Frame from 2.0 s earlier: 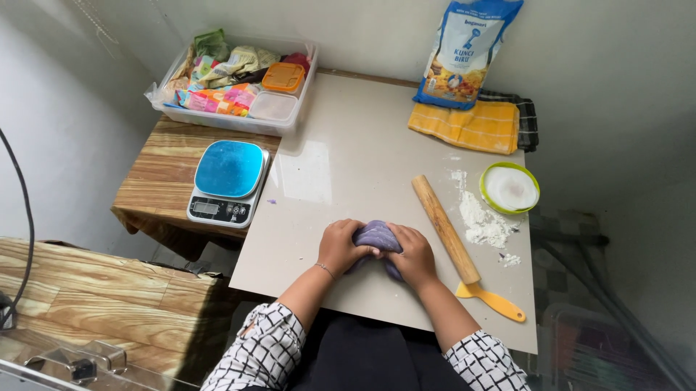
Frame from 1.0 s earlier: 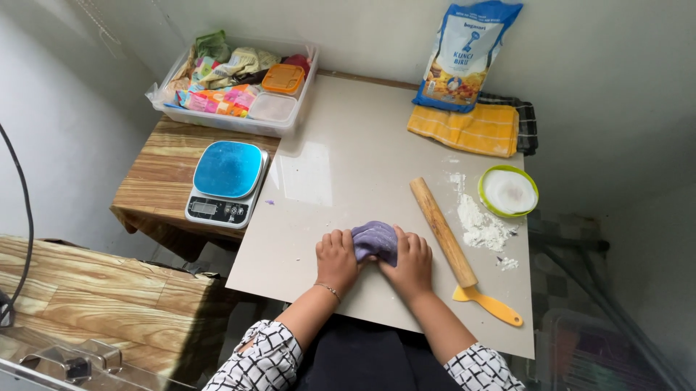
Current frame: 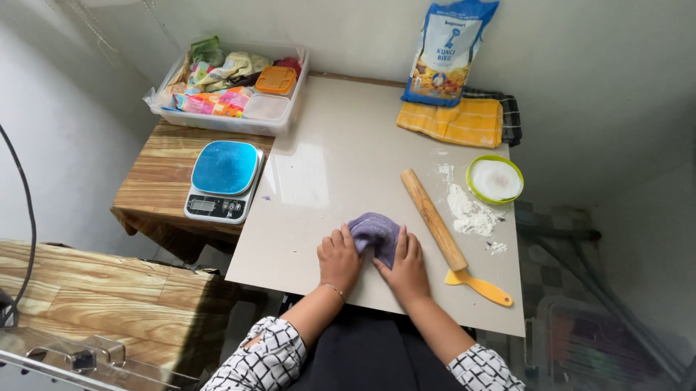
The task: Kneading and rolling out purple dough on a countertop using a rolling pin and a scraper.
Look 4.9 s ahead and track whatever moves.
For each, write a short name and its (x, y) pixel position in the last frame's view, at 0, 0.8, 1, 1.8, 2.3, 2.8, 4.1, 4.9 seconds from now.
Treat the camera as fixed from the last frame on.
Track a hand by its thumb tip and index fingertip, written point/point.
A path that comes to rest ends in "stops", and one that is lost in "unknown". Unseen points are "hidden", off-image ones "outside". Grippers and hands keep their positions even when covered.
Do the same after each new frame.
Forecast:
purple dough: (374, 236) (378, 247) (379, 244) (382, 247) (380, 240) (376, 244) (380, 247) (358, 245)
yellow plastic scraper: (478, 287) (478, 287) (478, 287) (478, 287) (478, 287) (478, 287) (476, 284) (459, 278)
left hand: (362, 252)/(344, 226) (352, 241)/(341, 235) (368, 244)/(342, 219) (393, 209)/(390, 213) (372, 211)/(371, 210) (382, 222)/(383, 209) (382, 261)/(374, 220) (367, 257)/(341, 234)
right hand: (375, 259)/(404, 226) (359, 291)/(402, 231) (364, 281)/(411, 231) (374, 279)/(396, 214) (390, 245)/(399, 221) (377, 226)/(389, 207) (480, 292)/(487, 279) (462, 289)/(469, 281)

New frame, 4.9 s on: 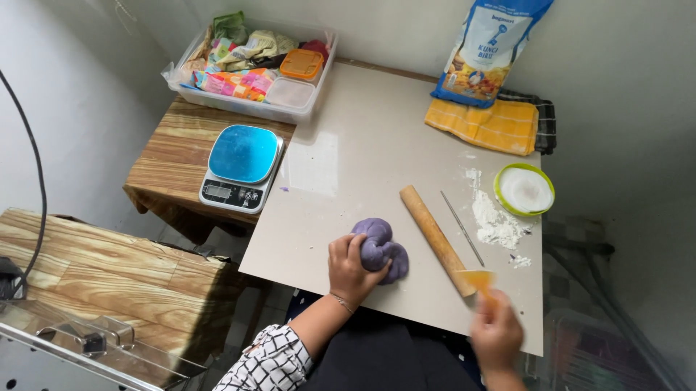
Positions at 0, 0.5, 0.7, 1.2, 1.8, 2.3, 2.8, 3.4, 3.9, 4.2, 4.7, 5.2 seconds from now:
purple dough: (380, 249) (289, 243) (294, 249) (303, 251) (303, 251) (302, 250) (307, 259) stops
yellow plastic scraper: (482, 291) (411, 251) (403, 240) (348, 206) (343, 211) (382, 229) (316, 197) (313, 192) (350, 222) (302, 208) (323, 219) (350, 196)
wooden rolling pin: (437, 240) (422, 233) (433, 223) stops
left hand: (388, 261)/(363, 236) (294, 246)/(262, 229) (299, 257)/(269, 238) (308, 258)/(279, 236) (308, 258)/(279, 236) (307, 261)/(281, 239) (311, 271)/(290, 243) stops
right hand: (483, 302)/(492, 294) (421, 263)/(419, 248) (412, 246)/(411, 236) (359, 207)/(366, 212) (358, 215)/(364, 218) (399, 233)/(404, 236) (330, 196)/(333, 199) (328, 195)/(332, 195) (371, 222)/(373, 225) (320, 212)/(322, 212) (336, 226)/(342, 225) (364, 200)/(369, 202)

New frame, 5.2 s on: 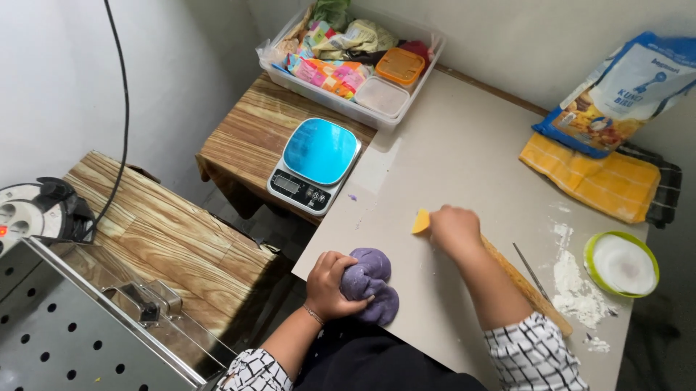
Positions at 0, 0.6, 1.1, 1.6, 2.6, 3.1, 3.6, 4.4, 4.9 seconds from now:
yellow plastic scraper: (423, 223) (371, 209) (385, 172) (429, 181) (361, 226) (365, 227) (341, 209) (391, 196) (453, 296)
right hand: (435, 229)/(440, 233) (381, 212)/(376, 206) (399, 174)/(394, 168) (451, 184)/(443, 181) (373, 229)/(374, 225) (371, 232)/(374, 231) (351, 216)/(345, 209) (394, 194)/(403, 201) (472, 318)/(452, 288)

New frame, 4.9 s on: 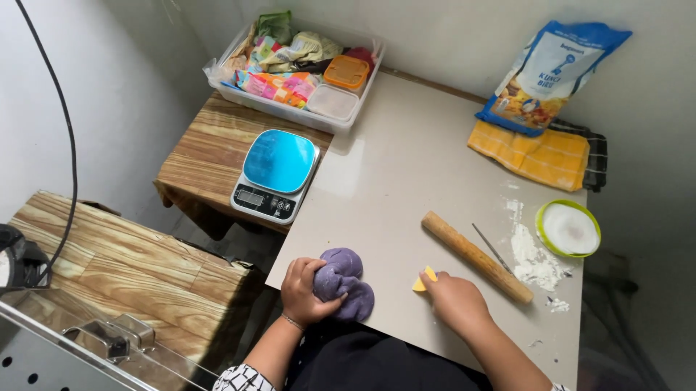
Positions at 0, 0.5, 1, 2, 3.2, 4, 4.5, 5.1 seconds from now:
yellow plastic scraper: (424, 281) (320, 228) (418, 257) (441, 266) (462, 289) (428, 283) (399, 255) (405, 285)
right hand: (444, 300)/(423, 274) (327, 236)/(316, 230) (421, 264)/(421, 260) (449, 277)/(442, 268) (468, 298)/(465, 294) (436, 296)/(435, 293) (402, 268)/(398, 260) (411, 298)/(408, 289)

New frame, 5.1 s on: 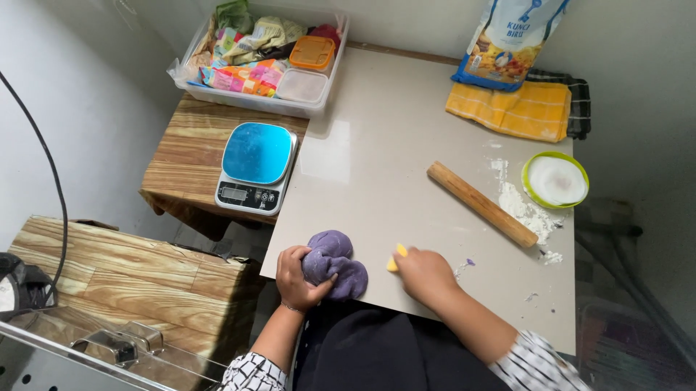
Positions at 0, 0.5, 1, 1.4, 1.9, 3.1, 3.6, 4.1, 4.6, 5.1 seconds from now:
purple dough: (334, 264) (334, 265) (333, 266) (332, 263) (331, 265) (307, 273) (287, 257) (285, 249) (341, 251) (354, 245)
yellow plastic scraper: (397, 258) (400, 267) (355, 218) (421, 264) (323, 186) (354, 211) (337, 211) (413, 287) (387, 233) (433, 268)
left hand: (338, 274)/(310, 253) (338, 275)/(309, 255) (338, 275)/(307, 258) (338, 275)/(308, 255) (336, 277)/(308, 255) (319, 289)/(286, 275) (291, 265)/(252, 259) (288, 253)/(249, 248) (344, 255)/(315, 246) (357, 252)/(329, 239)
right hand: (404, 271)/(400, 263) (407, 278)/(403, 271) (359, 226)/(361, 222) (427, 276)/(424, 269) (328, 192)/(333, 192) (367, 222)/(364, 221) (343, 221)/(338, 216) (422, 300)/(411, 287) (391, 243)/(386, 232) (440, 279)/(432, 264)

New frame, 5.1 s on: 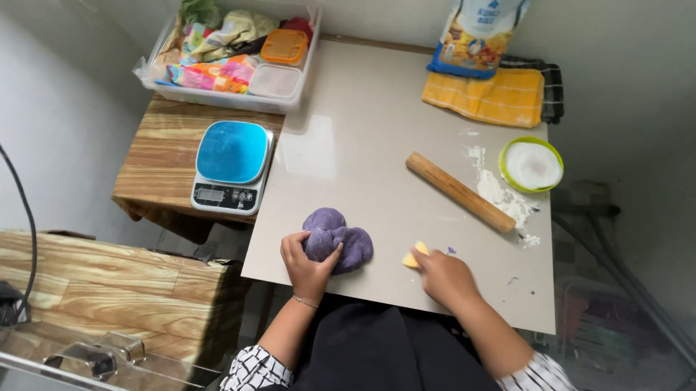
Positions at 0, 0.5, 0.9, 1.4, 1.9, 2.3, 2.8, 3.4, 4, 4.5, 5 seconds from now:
yellow plastic scraper: (415, 257) (462, 256) (418, 256) (485, 276) (438, 211) (500, 273) (400, 223) (466, 266) (359, 195) (397, 226) (397, 216)
right hand: (422, 268)/(415, 253) (470, 266)/(458, 256) (432, 269)/(416, 258) (492, 288)/(481, 276) (441, 219)/(436, 205) (506, 285)/(499, 268) (403, 232)/(394, 220) (475, 278)/(462, 264) (364, 201)/(355, 197) (398, 236)/(392, 224) (398, 225)/(393, 218)

